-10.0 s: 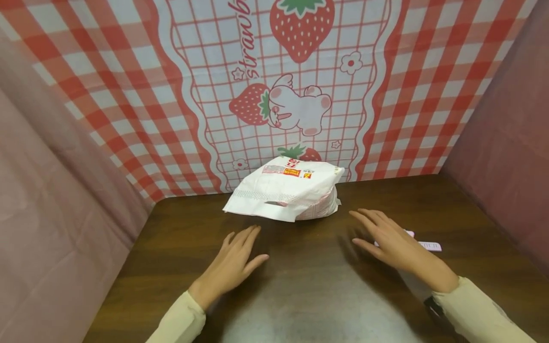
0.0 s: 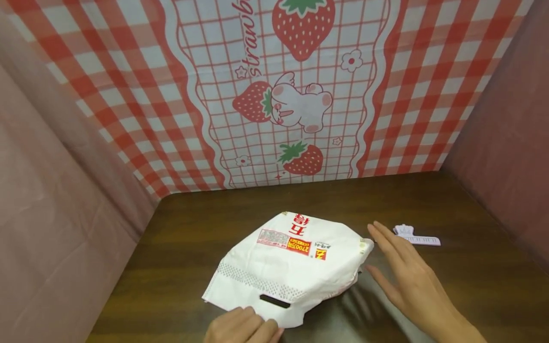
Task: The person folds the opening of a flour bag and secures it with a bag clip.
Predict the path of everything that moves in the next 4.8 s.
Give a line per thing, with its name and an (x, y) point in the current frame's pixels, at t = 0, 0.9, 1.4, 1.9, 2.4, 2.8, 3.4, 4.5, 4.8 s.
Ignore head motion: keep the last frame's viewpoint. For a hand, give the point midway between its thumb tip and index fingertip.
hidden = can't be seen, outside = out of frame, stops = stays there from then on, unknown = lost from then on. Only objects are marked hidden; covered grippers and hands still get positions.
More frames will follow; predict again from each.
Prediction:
white flour bag with red print: hidden (292, 270) (292, 268) (291, 269) (290, 267) (289, 261) (296, 259) (300, 242) (307, 231)
right hand: (370, 253) (364, 266) (362, 261) (341, 277) (339, 265) (335, 254) (338, 235) (353, 208) (360, 202)

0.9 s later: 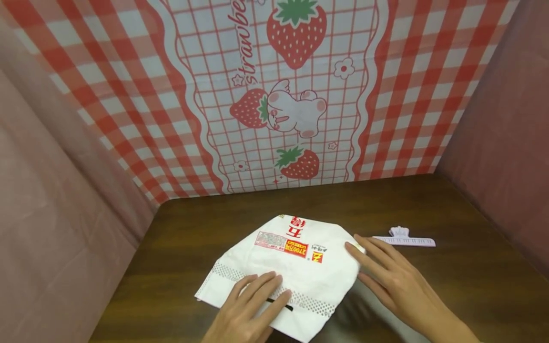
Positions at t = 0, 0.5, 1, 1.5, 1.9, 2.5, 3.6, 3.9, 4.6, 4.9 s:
white flour bag with red print: (287, 270) (287, 268) (286, 268) (284, 266) (284, 260) (290, 258) (295, 242) (301, 231) (295, 236) (295, 242)
left hand: (288, 302) (289, 296) (287, 290) (262, 285) (248, 279) (216, 251) (235, 214) (243, 199) (239, 201) (237, 211)
right hand: (358, 265) (355, 260) (334, 275) (331, 263) (328, 252) (330, 234) (345, 208) (352, 202) (351, 210) (346, 217)

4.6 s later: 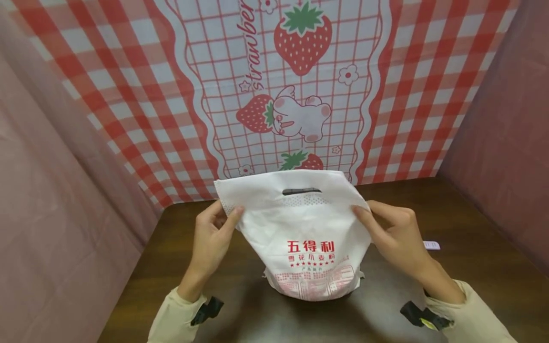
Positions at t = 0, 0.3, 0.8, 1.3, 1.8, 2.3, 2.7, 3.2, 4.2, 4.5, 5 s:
white flour bag with red print: (305, 238) (303, 244) (305, 251) (304, 242) (307, 240) (311, 242) (312, 240) (311, 231) stops
left hand: (248, 204) (246, 214) (290, 270) (293, 261) (290, 259) (272, 232) (301, 209) (302, 179) (335, 172) (335, 173) (328, 174)
right hand: (358, 212) (354, 219) (348, 240) (345, 230) (351, 218) (365, 214) (367, 213) (370, 213) (367, 209) stops

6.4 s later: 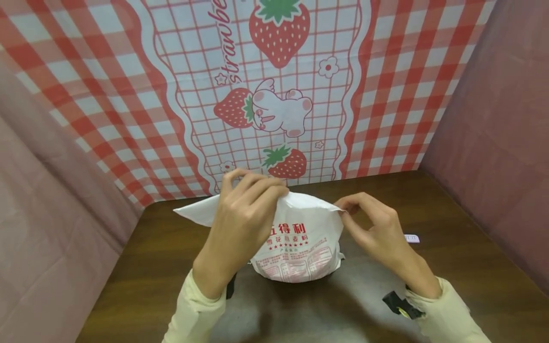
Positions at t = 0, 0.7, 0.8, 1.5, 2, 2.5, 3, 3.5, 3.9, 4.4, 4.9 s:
white flour bag with red print: (292, 236) (289, 236) (288, 236) (291, 238) (287, 238) (284, 237) stops
left hand: (287, 192) (273, 210) (272, 209) (286, 216) (277, 207) (270, 204) (270, 208) (270, 208) (271, 213) (269, 212) (277, 211)
right hand: (345, 210) (340, 214) (339, 215) (338, 216) (337, 215) (333, 217) (332, 217) (330, 217) (330, 220) (288, 213) (280, 215)

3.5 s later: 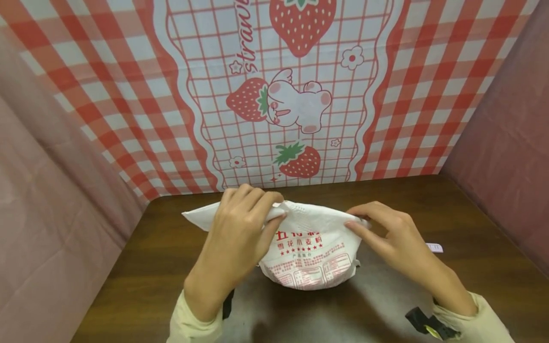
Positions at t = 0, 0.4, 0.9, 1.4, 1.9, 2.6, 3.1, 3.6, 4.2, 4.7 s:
left hand: (289, 208) (290, 215) (287, 213) (296, 213) (295, 218) stops
right hand: (352, 221) (352, 224) (308, 215) (299, 217) (305, 220) (322, 219) (324, 220) (329, 221) (333, 221) (341, 221)

